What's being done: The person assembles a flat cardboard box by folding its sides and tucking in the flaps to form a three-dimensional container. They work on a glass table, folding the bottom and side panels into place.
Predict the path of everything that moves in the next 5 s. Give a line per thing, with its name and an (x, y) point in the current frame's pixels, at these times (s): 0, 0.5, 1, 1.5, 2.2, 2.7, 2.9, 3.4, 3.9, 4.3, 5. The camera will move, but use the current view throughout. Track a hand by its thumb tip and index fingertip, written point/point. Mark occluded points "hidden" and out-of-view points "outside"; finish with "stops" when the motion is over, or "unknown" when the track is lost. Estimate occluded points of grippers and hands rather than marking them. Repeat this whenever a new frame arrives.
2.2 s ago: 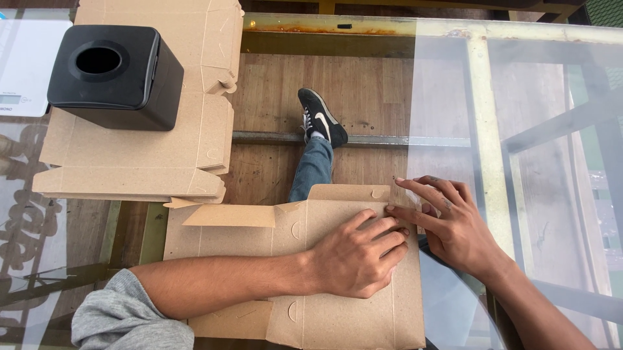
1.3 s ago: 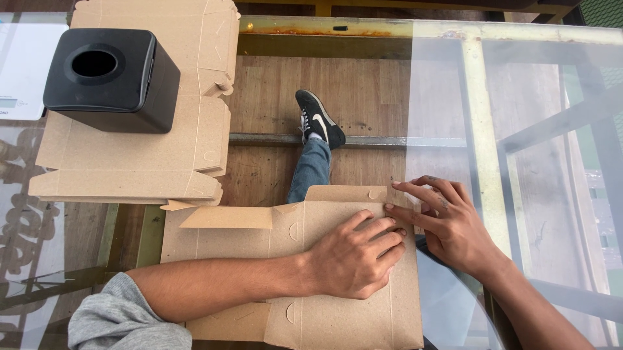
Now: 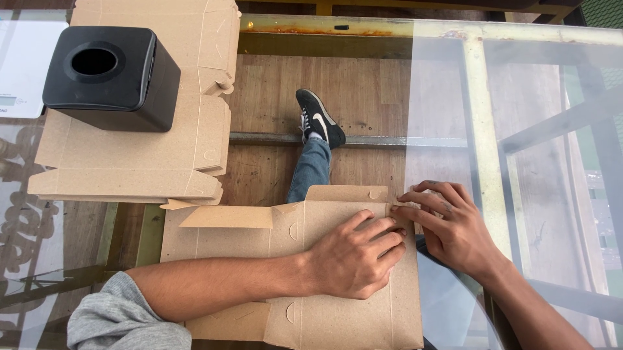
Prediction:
brown cardboard folding box: (294, 267) (294, 267) (296, 274) (301, 258) (337, 247) (340, 276) (343, 271) (327, 281) (327, 264) (363, 274) (380, 274)
left hand: (391, 267)/(396, 246) (390, 267)/(397, 246) (396, 269)/(399, 250) (403, 247)/(407, 231) outside/(244, 316) outside/(236, 319) outside/(238, 329) (224, 337)/(209, 300) (222, 343)/(223, 335) outside/(263, 336) outside
right hand: (423, 211)/(396, 210) (429, 208)/(408, 216) (440, 204)/(425, 196) (414, 210)/(401, 203) (436, 200)/(427, 187) (429, 218)/(430, 185) (434, 207)/(432, 187) (440, 212)/(444, 204) (429, 196)/(432, 176) (518, 342)/(508, 279) outside/(363, 323)

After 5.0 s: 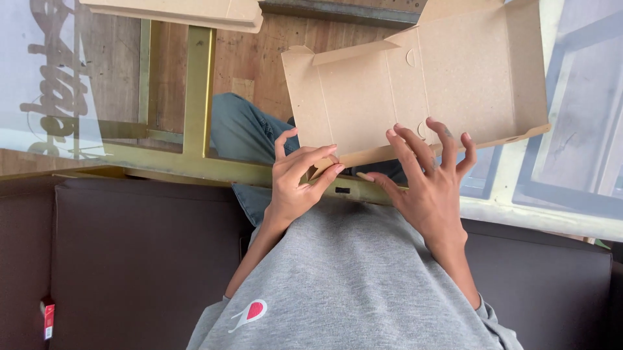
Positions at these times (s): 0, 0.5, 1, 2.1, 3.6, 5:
brown cardboard folding box: (414, 92) (420, 89) (425, 91) (433, 87) outside outside
left hand: (342, 162)/(335, 151) (344, 161)/(342, 143) (330, 180)/(334, 156) (327, 143)/(327, 144) outside outside
right hand: (365, 168)/(390, 134) (373, 162)/(393, 133) (381, 167)/(393, 142) (376, 156)/(407, 112) outside outside

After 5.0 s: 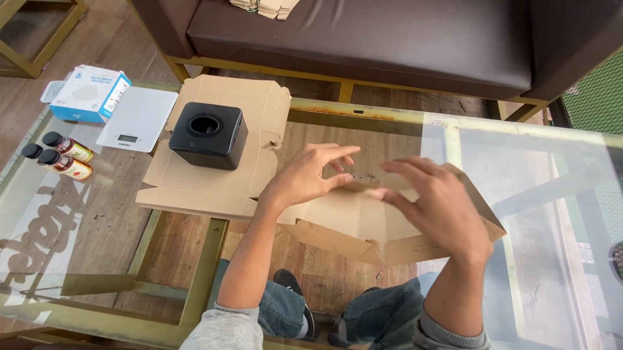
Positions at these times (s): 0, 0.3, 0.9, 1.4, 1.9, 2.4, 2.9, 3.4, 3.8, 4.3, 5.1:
brown cardboard folding box: (382, 216) (372, 220) (368, 216) (412, 161) (384, 149) (371, 164) (362, 171) (353, 175) (343, 176) (318, 194) (318, 184)
left hand: (350, 181)/(360, 150) (343, 167)/(353, 149) (328, 146)/(330, 125) (317, 147)/(297, 79) (344, 150)/(331, 114) (365, 181)/(365, 138) (376, 197)/(399, 155) (378, 200)/(390, 150) (384, 186)/(389, 155) (373, 172)/(401, 167) (372, 176)/(378, 162)
right hand: (373, 197)/(380, 165) (313, 275)/(321, 233) (310, 249)/(310, 249) (428, 202)/(425, 194) (447, 189)/(444, 161) (510, 210)/(551, 118) (428, 180)/(444, 182) (431, 173)/(449, 162) (428, 174)/(448, 152) (422, 166)/(428, 164) (412, 175)/(423, 156)

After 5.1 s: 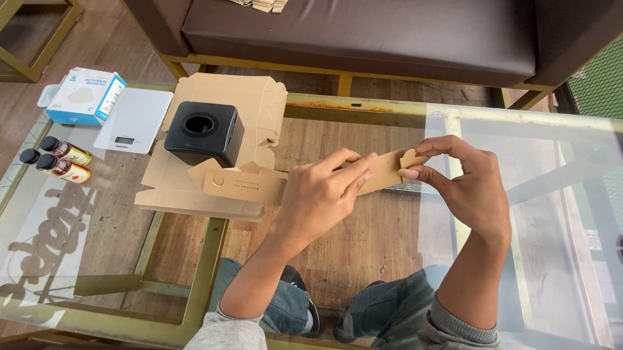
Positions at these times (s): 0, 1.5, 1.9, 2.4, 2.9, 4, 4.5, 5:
brown cardboard folding box: (311, 182) (300, 184) (294, 184) (290, 186) (290, 185) (288, 187) (297, 187) (293, 190)
left hand: (367, 173)/(373, 157) (351, 165)/(357, 161) (353, 165)/(359, 153) (356, 171)/(359, 150) (361, 174)/(363, 155) (363, 178)/(364, 159) (370, 193)/(371, 166) (368, 189)/(369, 170)
right hand: (408, 170)/(419, 150) (384, 172)/(392, 148) (383, 177)/(379, 159) (379, 188)/(370, 174) (379, 197)/(372, 187) (373, 197)/(370, 189) (375, 214)/(379, 188) (375, 208)/(377, 203)

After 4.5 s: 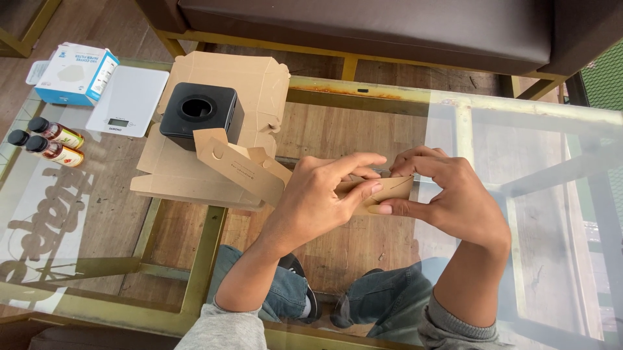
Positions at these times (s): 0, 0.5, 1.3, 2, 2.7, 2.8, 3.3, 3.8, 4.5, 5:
brown cardboard folding box: (302, 180) (297, 183) (301, 182) (426, 144) (445, 141) (442, 145) (431, 155) (436, 159) stops
left hand: (380, 189)/(382, 160) (378, 185)/(381, 165) (374, 178)/(379, 169) (291, 151)/(286, 145) (338, 144)/(333, 90) (352, 150)/(342, 94) (354, 170)/(352, 121) (361, 180)/(364, 135) (363, 169)/(363, 126) (371, 160)/(372, 135)
right hand: (383, 210)/(388, 183) (384, 205)/(386, 199) (401, 204)/(388, 166) (467, 186)/(472, 156) (440, 146)/(432, 136) (415, 152)/(404, 137) (379, 183)/(384, 157) (381, 180)/(404, 125) (408, 148)/(406, 148) (408, 146)/(406, 146)

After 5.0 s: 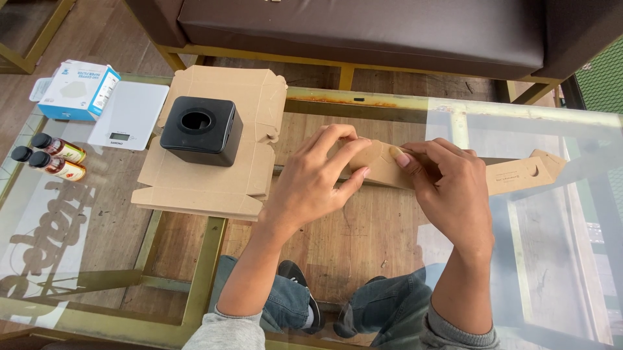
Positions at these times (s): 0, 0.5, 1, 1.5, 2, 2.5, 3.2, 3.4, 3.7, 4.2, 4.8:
brown cardboard folding box: (433, 170) (436, 174) (438, 171) (439, 169) (437, 167) (440, 171) (438, 172) (440, 174) (441, 176) (442, 183) (413, 139)
left hand: (366, 169)/(366, 145) (364, 170)/(368, 153) (364, 170)/(375, 152) (369, 174)/(373, 163) (367, 182)/(373, 171) (369, 190)/(377, 180) (374, 193)/(378, 158) (376, 200)/(377, 147) (377, 198)/(378, 174) (377, 189)/(376, 173) (370, 185)/(341, 97)
right hand: (402, 154)/(400, 154) (399, 156)/(396, 160) (400, 155)/(399, 168) (405, 152)/(399, 156) (403, 152)/(399, 160) (404, 157)/(397, 165) (408, 161)/(396, 165) (409, 165)/(399, 167) (410, 169)/(400, 175) (400, 171)/(391, 172) (476, 141)/(468, 149)

